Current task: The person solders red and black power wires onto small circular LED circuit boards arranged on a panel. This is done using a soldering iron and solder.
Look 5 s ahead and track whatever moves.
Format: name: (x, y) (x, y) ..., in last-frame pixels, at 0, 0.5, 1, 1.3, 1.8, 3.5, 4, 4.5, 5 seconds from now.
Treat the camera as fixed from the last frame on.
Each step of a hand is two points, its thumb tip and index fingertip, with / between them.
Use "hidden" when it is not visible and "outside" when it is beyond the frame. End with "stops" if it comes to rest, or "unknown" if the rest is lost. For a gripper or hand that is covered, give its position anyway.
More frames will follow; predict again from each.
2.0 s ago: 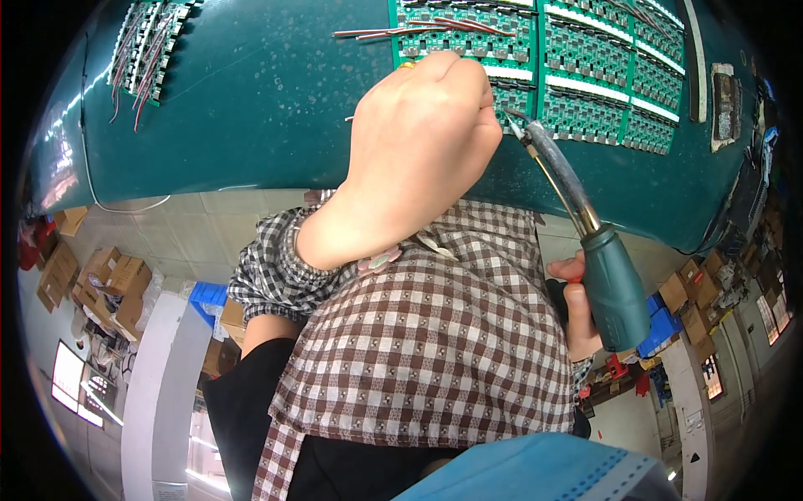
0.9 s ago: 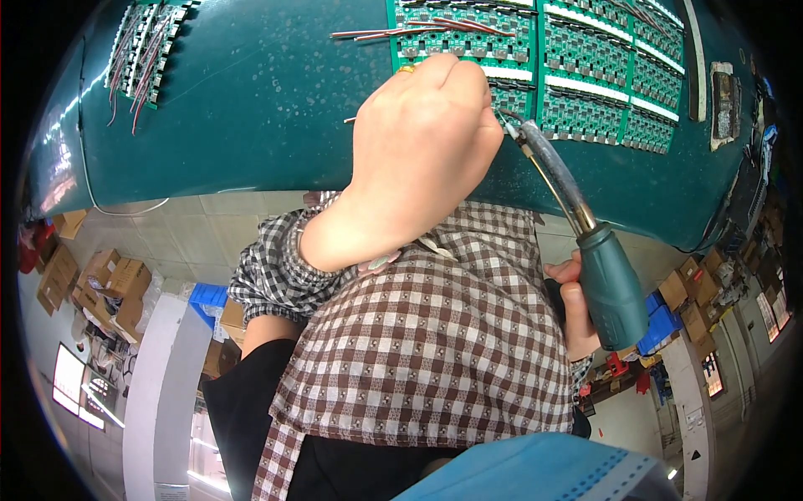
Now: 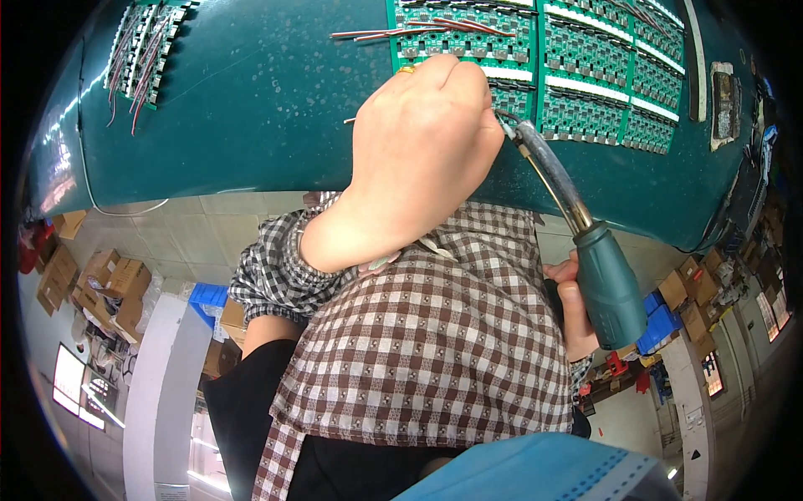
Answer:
green soldering gun: (600, 262) (601, 265) (603, 266) (609, 267) (602, 262) (599, 263) (602, 265) (613, 267) (631, 262)
right hand: (556, 286)/(572, 245) (555, 287)/(569, 247) (559, 288)/(574, 249) (564, 286)/(579, 246) (561, 284)/(574, 246) (556, 286)/(567, 251) (560, 285)/(569, 252) (574, 284)/(586, 248) (603, 284)/(603, 239)

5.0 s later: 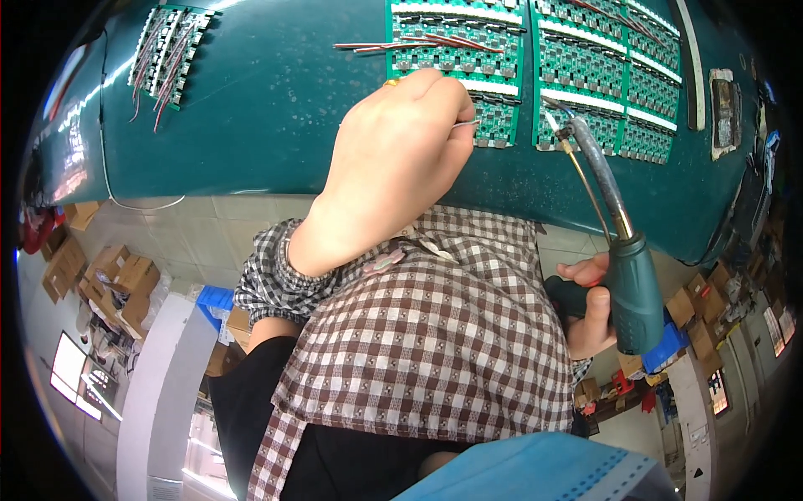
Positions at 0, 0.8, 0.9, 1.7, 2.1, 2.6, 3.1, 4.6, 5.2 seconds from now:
green soldering gun: (630, 272) (674, 247) (676, 248) (728, 256) (697, 262) (640, 277) (624, 276) (605, 274) (603, 271)
red and black wire: (464, 124) (428, 126) (428, 126) hidden hidden hidden hidden hidden hidden
red and black wire: hidden hidden hidden (515, 61) (509, 92) (459, 121) hidden hidden hidden
left hand: (451, 119)/(453, 114) outside outside (502, 73)/(500, 62) (500, 94)/(500, 81) (473, 116)/(473, 111) (486, 124)/(486, 120) stops
right hand: (603, 293)/(604, 250) (653, 258)/(651, 226) (656, 258)/(652, 227) (721, 241)/(716, 225) (686, 269)/(677, 231) (613, 296)/(614, 246) (599, 298)/(599, 254) (563, 294)/(577, 257) (561, 293)/(575, 257)

